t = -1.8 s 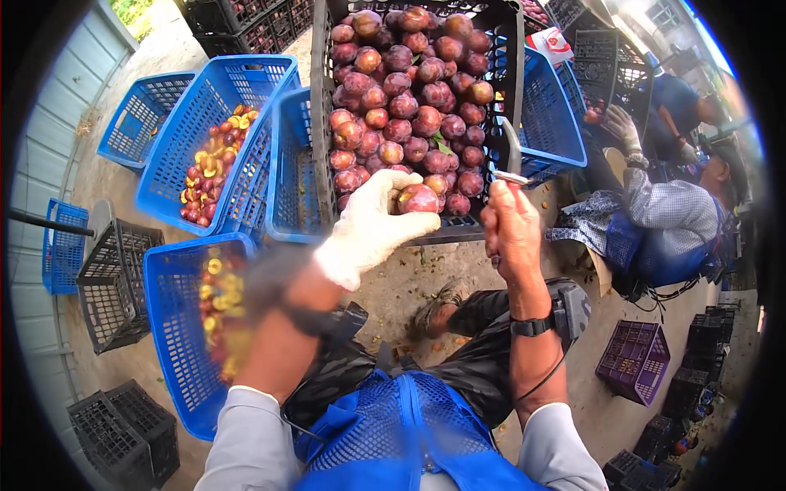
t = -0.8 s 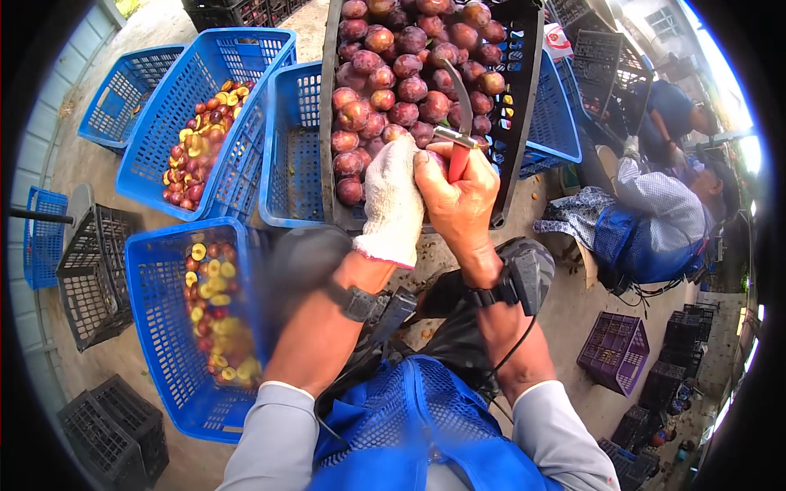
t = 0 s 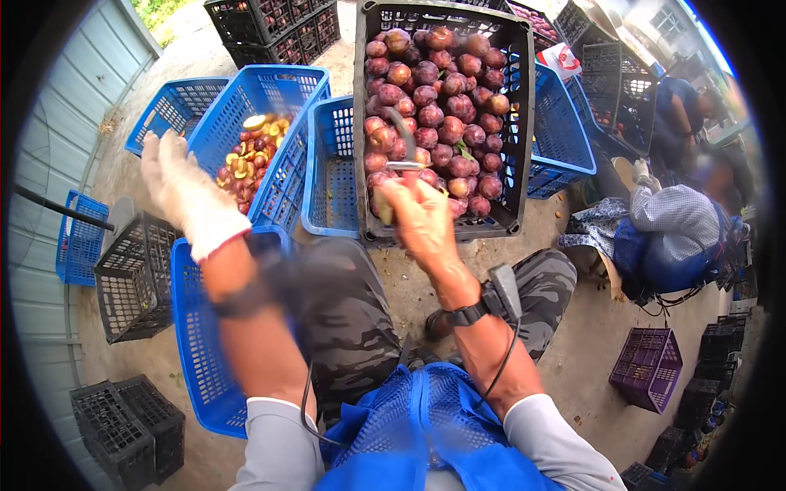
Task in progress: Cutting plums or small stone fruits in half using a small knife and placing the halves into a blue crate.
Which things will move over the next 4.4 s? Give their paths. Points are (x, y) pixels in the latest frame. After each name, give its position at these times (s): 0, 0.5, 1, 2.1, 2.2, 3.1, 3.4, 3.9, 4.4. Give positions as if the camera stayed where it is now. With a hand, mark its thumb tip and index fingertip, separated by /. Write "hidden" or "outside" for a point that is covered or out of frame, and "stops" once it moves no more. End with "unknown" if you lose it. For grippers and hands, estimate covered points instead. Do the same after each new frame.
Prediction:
small curved knife with red handle: (408, 164) (413, 138) (450, 185) (445, 190) (440, 196) (437, 223) (425, 220) (439, 224) (456, 228)
red-purple plum: hidden (400, 144) (410, 190) (427, 196) (424, 196) (414, 197) (410, 200) (420, 185) (429, 207)
left hand: (174, 133)/(165, 130) (371, 184)/(389, 187) (397, 166)/(424, 173) (418, 166)/(443, 173) (412, 168)/(439, 175) (391, 167)/(428, 182) (391, 171)/(427, 184) (403, 167)/(425, 170) (433, 202)/(439, 190)
right hand: (395, 194)/(390, 210) (402, 145)/(418, 146) (459, 197)/(460, 206) (450, 207)/(448, 227) (439, 215)/(449, 220) (441, 239)/(443, 253) (427, 236)/(427, 241) (418, 216)/(407, 225) (461, 240)/(467, 270)

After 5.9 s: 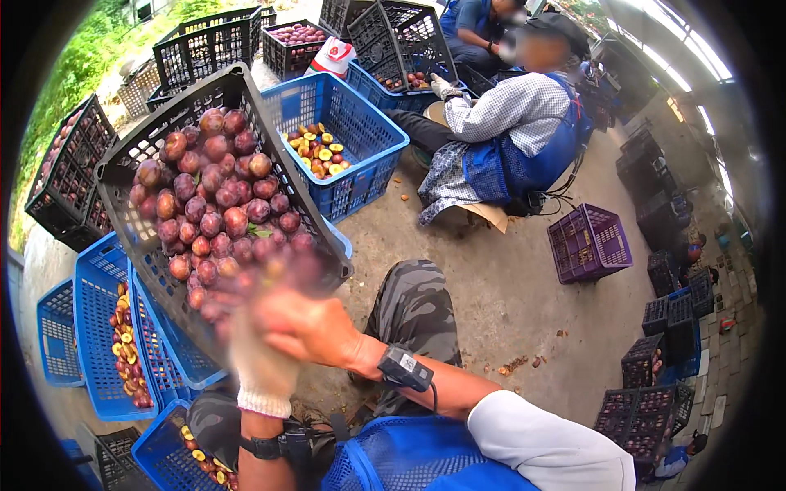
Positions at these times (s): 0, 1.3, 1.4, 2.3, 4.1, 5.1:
small curved knife with red handle: hidden (283, 312) (284, 316) (312, 252) (272, 284) (275, 313)
red-purple plum: hidden hidden hidden hidden (242, 320) (271, 315)
left hand: (240, 312)/(270, 295) (279, 301)/(296, 302) (283, 303)/(299, 305) (235, 285)/(260, 278) (222, 304)/(240, 285) (262, 302)/(270, 297)
right hand: (275, 348)/(275, 308) (290, 320)/(290, 310) (291, 322)/(290, 312) (312, 263)/(294, 280) (283, 297)/(295, 290) (281, 326)/(288, 331)

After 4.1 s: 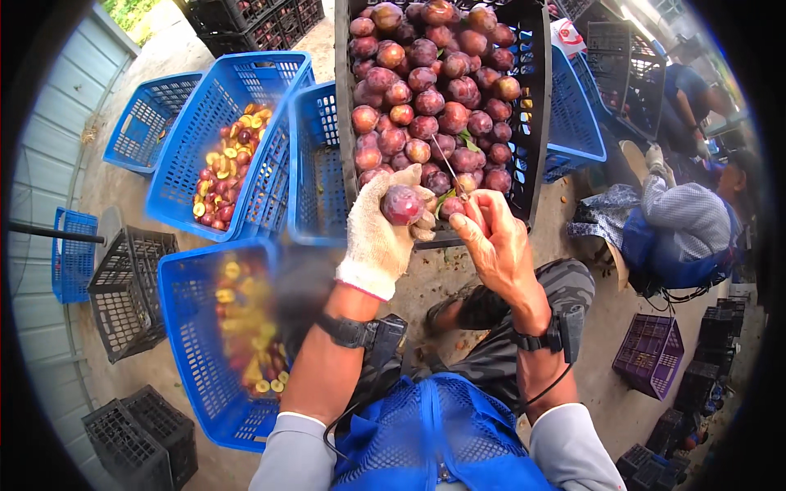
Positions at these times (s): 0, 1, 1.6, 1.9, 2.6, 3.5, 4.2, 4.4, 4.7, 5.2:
small curved knife with red handle: (462, 194) (433, 218) (483, 188) (435, 226) (433, 221) (441, 240) (560, 173) (437, 211) (466, 184) (460, 238)
red-purple plum: (402, 205) (423, 217) (409, 206) (406, 199) (415, 205) (427, 215) (424, 212) (420, 209) (443, 215) (446, 228)
left hand: (395, 178)/(421, 172) (424, 200)/(434, 201) (399, 177)/(436, 195) (377, 169)/(432, 179) (406, 165)/(427, 177) (435, 216)/(439, 189) (417, 201)/(451, 208) (398, 181)/(443, 195) (437, 208)/(439, 192) (444, 195)/(462, 207)
right hand: (467, 212)/(477, 214) (433, 233)/(431, 242) (465, 216)/(468, 227) (438, 246)/(438, 256) (433, 233)/(434, 264) (454, 247)/(446, 284) (517, 199)/(518, 202) (428, 233)/(450, 198) (445, 210)/(444, 213) (446, 229)/(458, 222)

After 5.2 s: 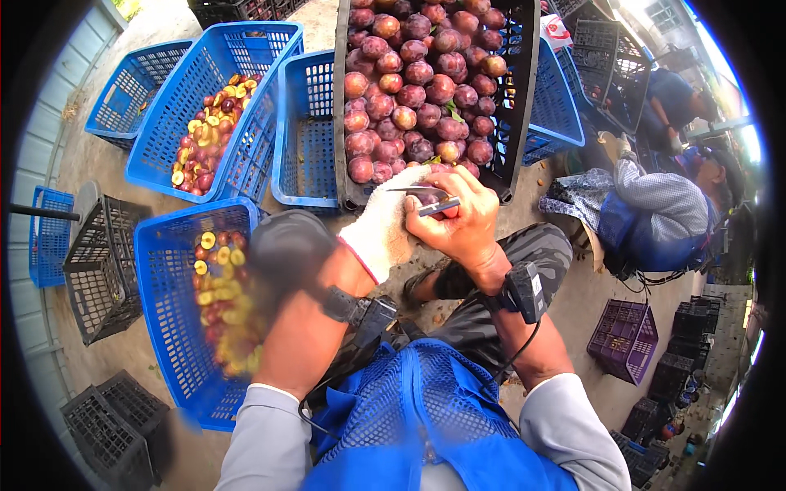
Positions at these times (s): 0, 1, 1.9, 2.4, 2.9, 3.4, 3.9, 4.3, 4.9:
small curved knife with red handle: (440, 205) (472, 133) (439, 130) (418, 163) (407, 163) (407, 193) (466, 172) (406, 212) (393, 207)
red-purple plum: (425, 196) (350, 189) hidden hidden hidden hidden hidden hidden hidden
red-purple plum: hidden hidden (399, 161) (399, 171) (395, 167) (396, 183) (379, 195) (376, 194) (373, 185)
left hand: (423, 166)/(441, 178) (351, 157)/(373, 161) (377, 147)/(405, 152) (391, 138)/(408, 151) (388, 140)/(401, 142) (396, 153)/(421, 167) (385, 171)/(410, 194) (358, 150)/(400, 180) (361, 150)/(395, 169)
right hand: (426, 196)/(438, 190) (425, 153)/(418, 166) (415, 164)/(414, 161) (426, 182)/(424, 181) (409, 179)/(419, 183) (412, 206)/(435, 207) (458, 197)/(470, 203) (410, 235)/(406, 226) (394, 224)/(389, 240)

